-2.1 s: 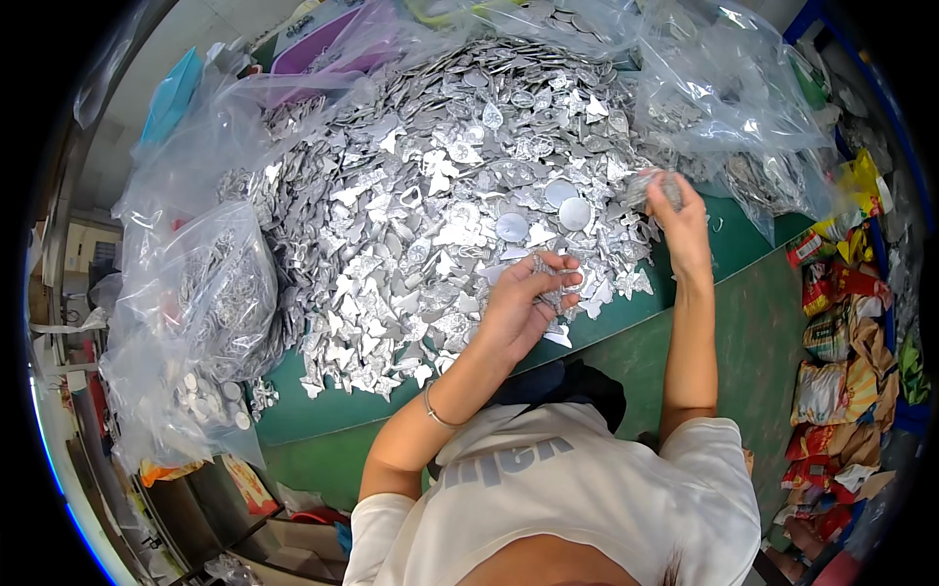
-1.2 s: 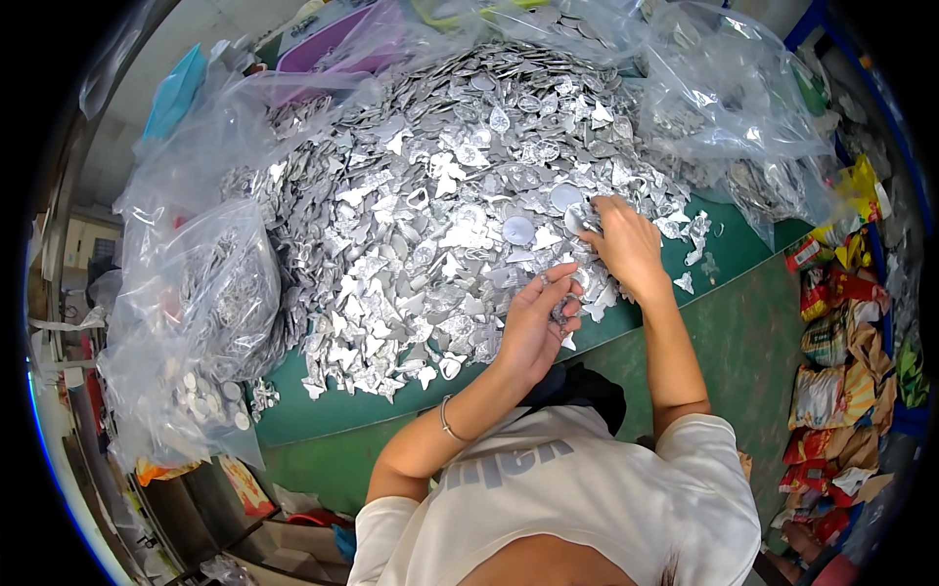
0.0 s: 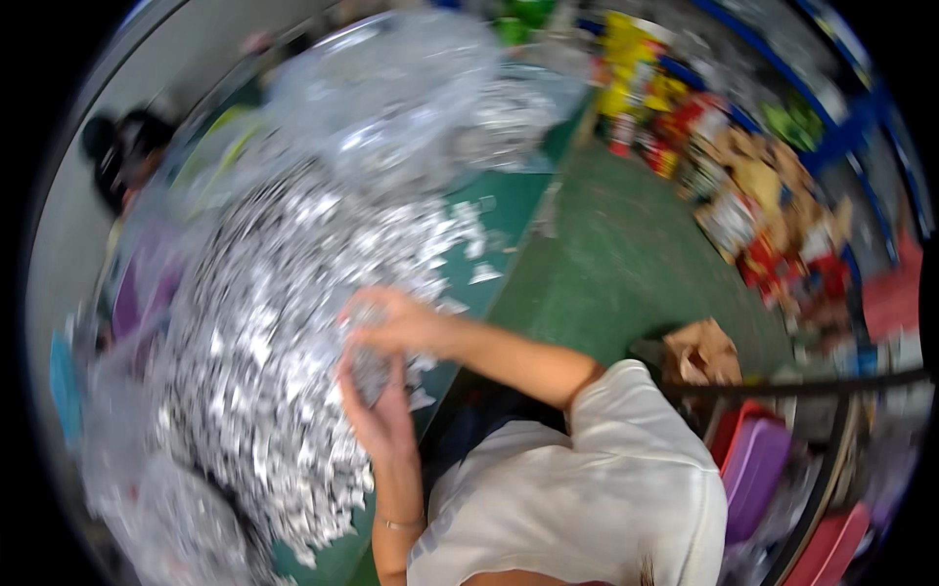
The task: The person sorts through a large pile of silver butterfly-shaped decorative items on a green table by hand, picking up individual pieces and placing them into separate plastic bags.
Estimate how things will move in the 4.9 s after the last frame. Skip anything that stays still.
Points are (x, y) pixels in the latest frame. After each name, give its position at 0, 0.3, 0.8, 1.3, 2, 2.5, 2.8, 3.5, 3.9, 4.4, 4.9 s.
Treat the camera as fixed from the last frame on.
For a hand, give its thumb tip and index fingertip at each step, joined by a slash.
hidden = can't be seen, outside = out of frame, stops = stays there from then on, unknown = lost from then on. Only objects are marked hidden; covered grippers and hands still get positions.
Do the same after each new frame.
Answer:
first handful of round silver medallions: (370, 366) (377, 354) (389, 331) (403, 307) (439, 276) hidden hidden hidden hidden hidden hidden
stack of round silver medallions: hidden hidden hidden hidden hidden hidden hidden hidden (322, 368) (349, 406) (366, 407)
round silver disc: (357, 306) (357, 306) (357, 306) (357, 306) (357, 306) (357, 306) (357, 306) (391, 259) (389, 270) (387, 283) (388, 275)
round silver disc: hidden hidden hidden hidden (346, 302) (346, 302) (346, 302) (346, 302) (350, 296) (391, 245) hidden
left hand: (338, 370)/(348, 347) (348, 343)/(355, 314) (328, 340)/(329, 324) (393, 312)/(361, 287) (395, 352)/(343, 318) (393, 395)/(369, 367) (365, 426)/(336, 402) (331, 365)/(322, 332) (312, 374)/(319, 361) (330, 395)/(344, 393) (350, 409)/(336, 399)
right hand: (354, 339)/(343, 321) (350, 360)/(347, 319) (354, 381)/(336, 339) (388, 318)/(401, 275) (438, 249)/(434, 225) (506, 74)/(510, 68) (542, 51)/(542, 41) (388, 247)/(381, 244) (358, 308)/(352, 289) (378, 247)/(382, 250) (407, 355)/(402, 329)

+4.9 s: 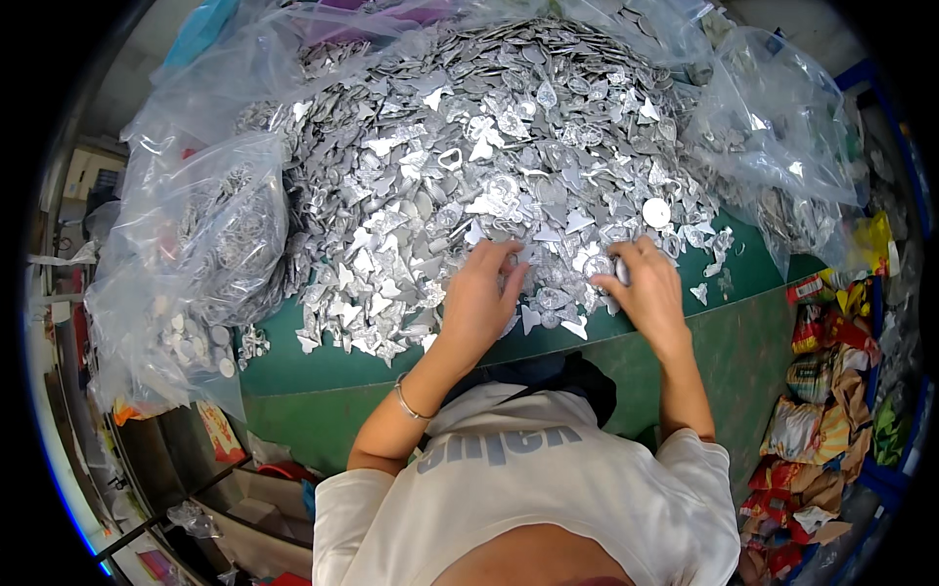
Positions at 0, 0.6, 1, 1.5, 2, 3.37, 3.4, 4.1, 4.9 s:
stack of round silver medallions: (543, 283) (564, 304) (550, 309) (560, 303) (563, 290) (453, 378) (453, 376) hidden hidden
left hand: (519, 267)/(518, 248) (544, 265)/(596, 281) (543, 272)/(568, 270) (540, 265)/(580, 242) (562, 271)/(573, 241) (455, 340)/(473, 361) (452, 341)/(471, 356) (448, 358)/(465, 343) (385, 360)/(384, 333)
right hand: (600, 276)/(618, 256) (548, 313)/(553, 274) (650, 220)/(659, 206) (662, 220)/(666, 214) (583, 305)/(591, 295) (508, 279)/(500, 259) (494, 282)/(483, 262) (484, 274)/(467, 244) (414, 312)/(386, 285)

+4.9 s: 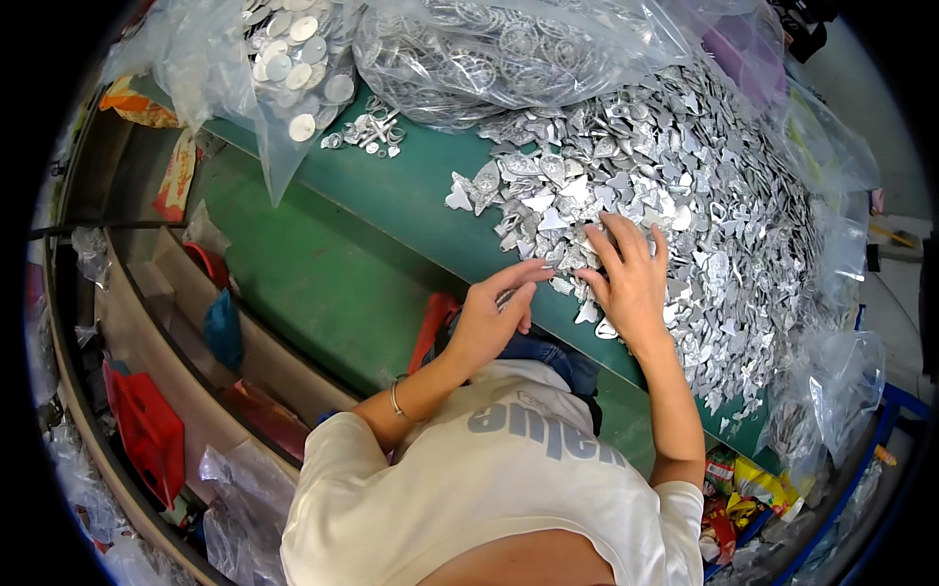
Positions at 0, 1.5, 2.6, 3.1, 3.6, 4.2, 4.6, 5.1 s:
stack of round silver medallions: hidden (525, 287) (598, 281) (600, 283) (619, 288) (621, 300) (625, 292) (635, 300)
left hand: (530, 287)/(542, 261) (543, 285)/(557, 262) (616, 231)/(645, 250) (619, 252)/(633, 249) (639, 263)/(645, 255) (633, 265)/(649, 278) (628, 247)/(657, 263) (649, 280)/(658, 270)
right hand: (582, 270)/(591, 229) (573, 271)/(586, 249) (669, 273)/(679, 276) (667, 206)/(677, 213) (690, 272)/(696, 269) (734, 241)/(752, 232) (698, 222)/(706, 229) (693, 315)/(698, 308)

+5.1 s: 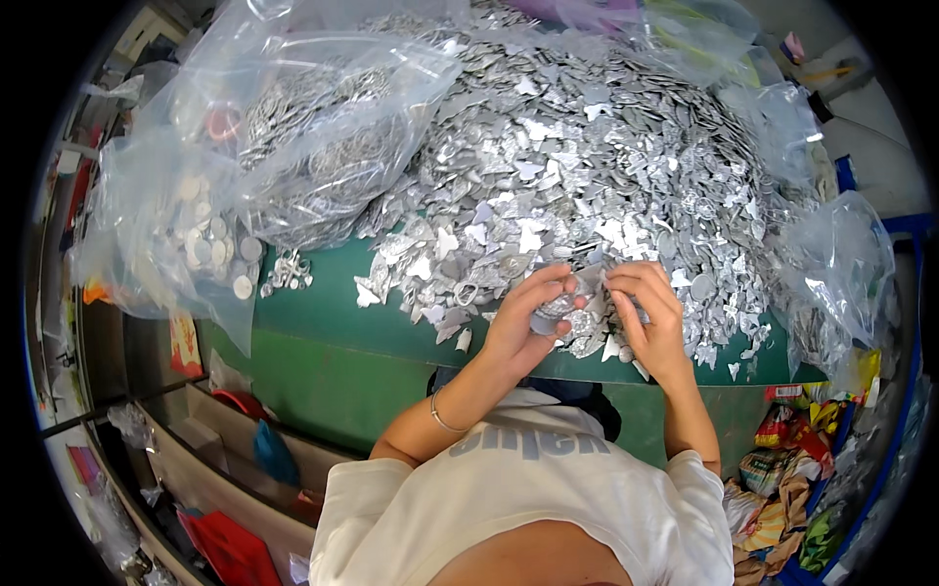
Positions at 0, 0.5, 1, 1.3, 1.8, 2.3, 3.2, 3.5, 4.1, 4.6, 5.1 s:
stack of round silver medallions: (552, 309) (576, 287) (606, 268) (620, 272) (619, 273) (603, 264) (595, 242) (595, 241) (597, 240) (600, 237) (594, 231)
left hand: (554, 285)/(565, 268) (586, 262)/(594, 256) (619, 241)/(627, 241) (635, 250)/(643, 252) (633, 244)/(642, 261) (613, 233)/(623, 248) (604, 230)/(610, 220) (605, 228)/(611, 216) (605, 221)/(614, 206) (602, 220)/(615, 207) unknown
right hand: (615, 296)/(615, 288) (662, 249)/(669, 232) (664, 186)/(676, 158) (610, 183)/(616, 132) (599, 198)/(613, 188) (597, 192)/(610, 190) (633, 146)/(637, 134) (631, 136)/(637, 124) (666, 139)/(671, 138) (628, 156)/(637, 144) (627, 128)/(639, 129)

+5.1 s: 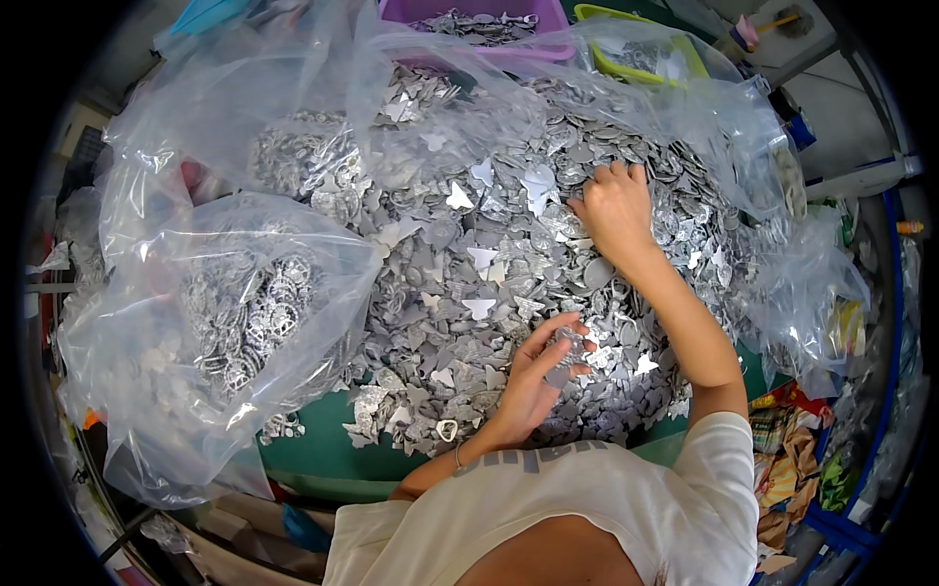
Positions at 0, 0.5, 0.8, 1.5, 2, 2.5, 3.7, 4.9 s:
right hand: (578, 201)/(592, 200) (572, 321)/(575, 312) (550, 180)/(563, 175) (598, 253)/(604, 248) (582, 166)/(590, 158) (586, 141)/(588, 135) (647, 170)/(653, 168) (605, 161)/(606, 161)

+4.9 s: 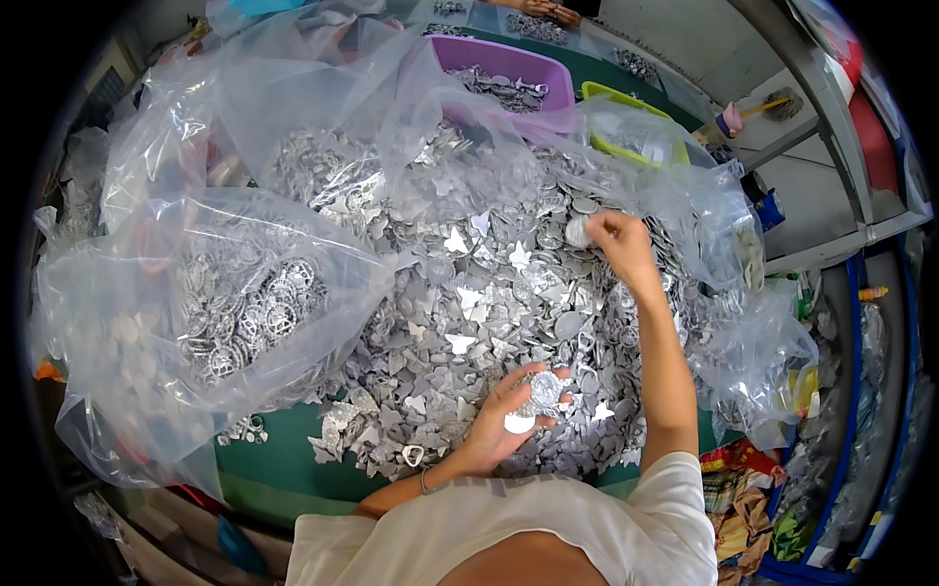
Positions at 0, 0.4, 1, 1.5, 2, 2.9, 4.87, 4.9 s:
stack of round silver medallions: (537, 398) (536, 394) (547, 409) (541, 401) (532, 394) (549, 418) (526, 386) (526, 385)
embossed round silver medallion: (580, 231) (546, 385) hidden hidden hidden hidden hidden hidden
left hand: (523, 387)/(540, 364) (525, 387)/(543, 362) (532, 396)/(561, 374) (529, 383)/(551, 366) (521, 376)/(539, 357) (540, 414)/(577, 396) (500, 361)/(537, 361) (500, 360)/(536, 361)
right hand: (586, 228)/(586, 228) (552, 297)/(549, 292) (556, 206)/(572, 202) (568, 209)/(577, 213) (559, 382)/(559, 378) (549, 201)/(569, 180) (551, 375)/(538, 338) (548, 374)/(537, 338)

